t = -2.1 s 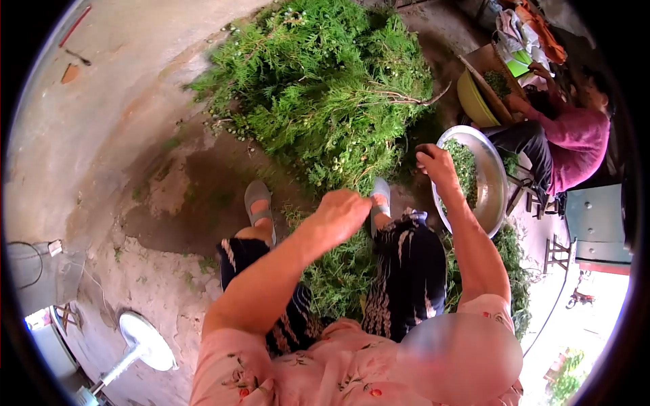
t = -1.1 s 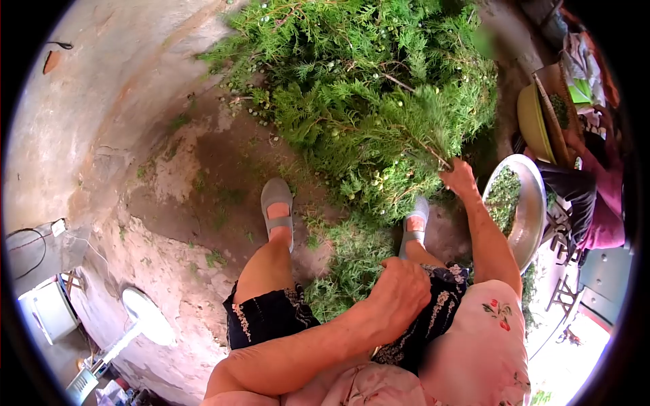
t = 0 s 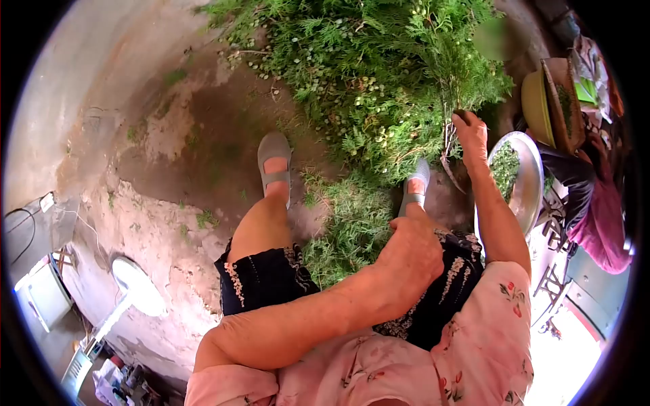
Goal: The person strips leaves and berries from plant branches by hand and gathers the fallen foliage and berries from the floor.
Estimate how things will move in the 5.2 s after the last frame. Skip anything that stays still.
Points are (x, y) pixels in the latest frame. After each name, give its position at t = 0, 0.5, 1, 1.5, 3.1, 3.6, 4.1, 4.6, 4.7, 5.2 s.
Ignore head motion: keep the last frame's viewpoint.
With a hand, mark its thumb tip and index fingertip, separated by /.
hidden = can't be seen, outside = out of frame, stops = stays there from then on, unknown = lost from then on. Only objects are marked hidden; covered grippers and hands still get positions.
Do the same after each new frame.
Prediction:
left hand: (412, 260)/(413, 250) (369, 284)/(381, 252) (258, 214)/(259, 187) (256, 190)/(255, 169) (275, 148)/(271, 138) (277, 148)/(272, 139) (276, 147)/(271, 138) (278, 148)/(271, 138) (279, 148)/(272, 138) (281, 165)/(274, 152)
right hand: (453, 116)/(454, 113) (330, 126)/(335, 111) (290, 62)/(308, 50) (296, 99)/(297, 93) (318, 127)/(326, 114) (295, 138)/(304, 118) (299, 113)/(304, 100) (292, 121)/(297, 107) (293, 107)/(296, 95) (310, 73)/(315, 58)

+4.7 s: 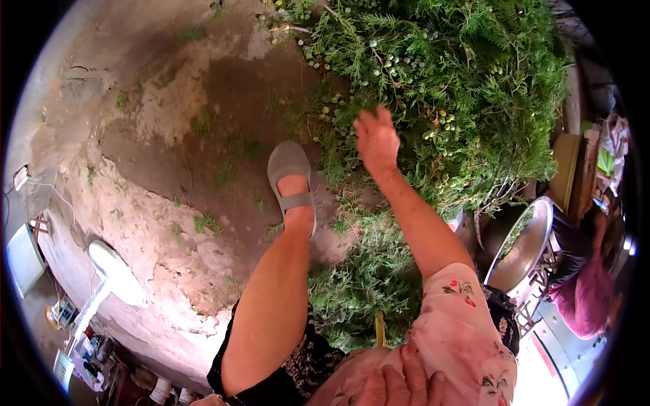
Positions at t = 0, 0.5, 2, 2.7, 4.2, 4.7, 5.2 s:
left hand: (356, 199)/(344, 178) (376, 246)/(364, 220) (326, 186)/(325, 171) (317, 187)/(317, 173) (326, 166)/(326, 164) (335, 179)/(336, 170) (331, 177)/(333, 170)
right hand: (356, 123)/(362, 107) (390, 87)/(401, 70) (367, 168)/(373, 155) (345, 179)/(342, 177) (336, 185)/(336, 180) (343, 179)/(342, 170) (340, 184)/(343, 174)

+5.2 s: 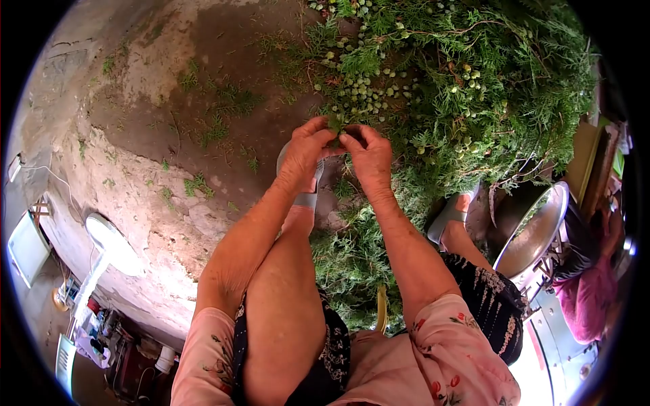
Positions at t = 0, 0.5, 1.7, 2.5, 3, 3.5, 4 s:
small cypress sprig with berries: hidden hidden (358, 118) (361, 127) (351, 155) (354, 171) hidden
left hand: (334, 130)/(338, 122) (334, 135)/(339, 129) (321, 117)/(321, 113) (353, 126)/(351, 120) (347, 154)/(348, 149) (350, 171)/(353, 168) (319, 137)/(322, 134)
right hand: (344, 139)/(349, 127) (351, 136)/(353, 132) (367, 123)/(376, 108) (362, 127)/(358, 124) (356, 148)/(351, 150) (365, 166)/(359, 167) (358, 199)/(351, 189)

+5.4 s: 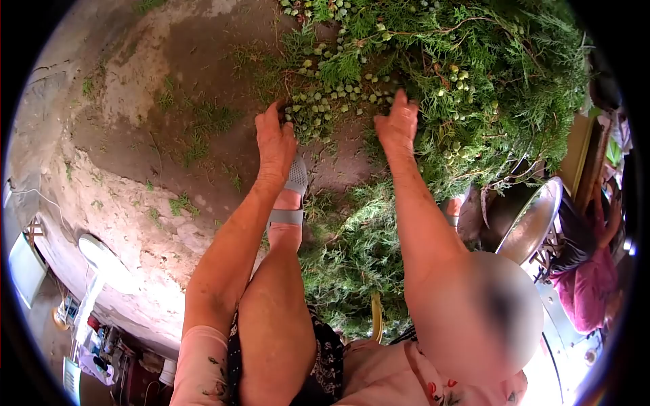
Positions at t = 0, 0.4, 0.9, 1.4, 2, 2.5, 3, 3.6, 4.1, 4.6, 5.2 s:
handful of green berries and leaf bits: (327, 104) (327, 104) (327, 104) (311, 107) (326, 110) (352, 105) (363, 115) (487, 164) (539, 220) (525, 215) (525, 215)
left hand: (287, 126)/(280, 103) (318, 144)/(289, 100) (307, 130)/(279, 82) (302, 133)/(290, 77) (308, 126)/(312, 73) (349, 120)/(349, 76) (334, 118)/(333, 90) (329, 138)/(326, 120) (328, 146)/(321, 126) (312, 161)/(295, 111) (324, 143)/(323, 107)
right hand: (376, 121)/(402, 95) (379, 112)/(384, 78) (362, 62)/(354, 31) (345, 110)/(318, 84) (322, 105)/(345, 74) (359, 71)/(346, 78) (390, 85)/(356, 80) (522, 157)/(504, 129) (559, 245)/(557, 237) (435, 161)/(433, 150) (354, 131)/(358, 116)

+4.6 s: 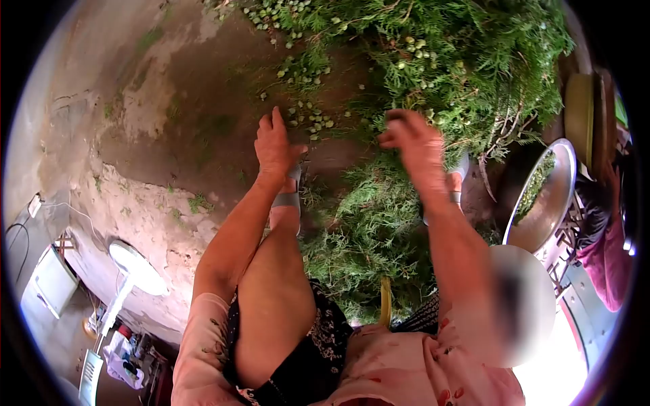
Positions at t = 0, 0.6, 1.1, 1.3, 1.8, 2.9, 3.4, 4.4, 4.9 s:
left hand: (299, 149)/(276, 108) (306, 131)/(299, 100) (290, 78)/(286, 51) (295, 100)/(296, 75) (247, 132)/(219, 109) unknown
right hand: (399, 127)/(397, 117) (327, 116)/(329, 102) (331, 75)/(329, 53) (312, 100)/(305, 85) outside (277, 68)/(272, 51) (267, 35)/(271, 23) (243, 25)/(232, 25) (230, 55)/(226, 45)

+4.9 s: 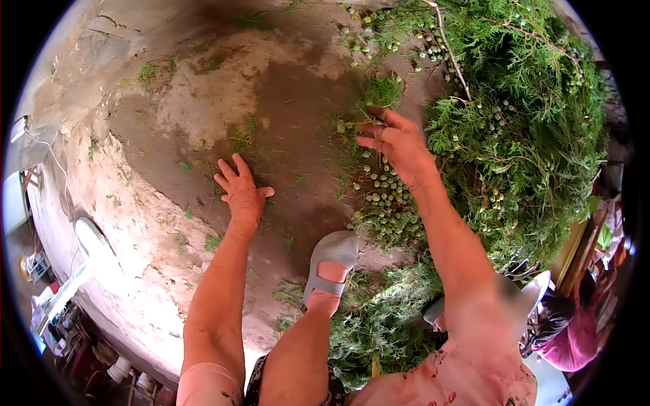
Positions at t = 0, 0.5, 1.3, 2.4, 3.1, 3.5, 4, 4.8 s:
leafy cypress frond: hidden hidden (410, 19) (410, 19) (410, 19) (410, 19) (410, 19) (445, 17)
right hand: (371, 133)/(364, 112) (320, 67)/(321, 37) (386, 65)/(390, 41) (397, 62)/(402, 46) (390, 67)/(392, 48) (399, 128)/(405, 109) (403, 50)/(414, 37) (420, 44)/(413, 37)

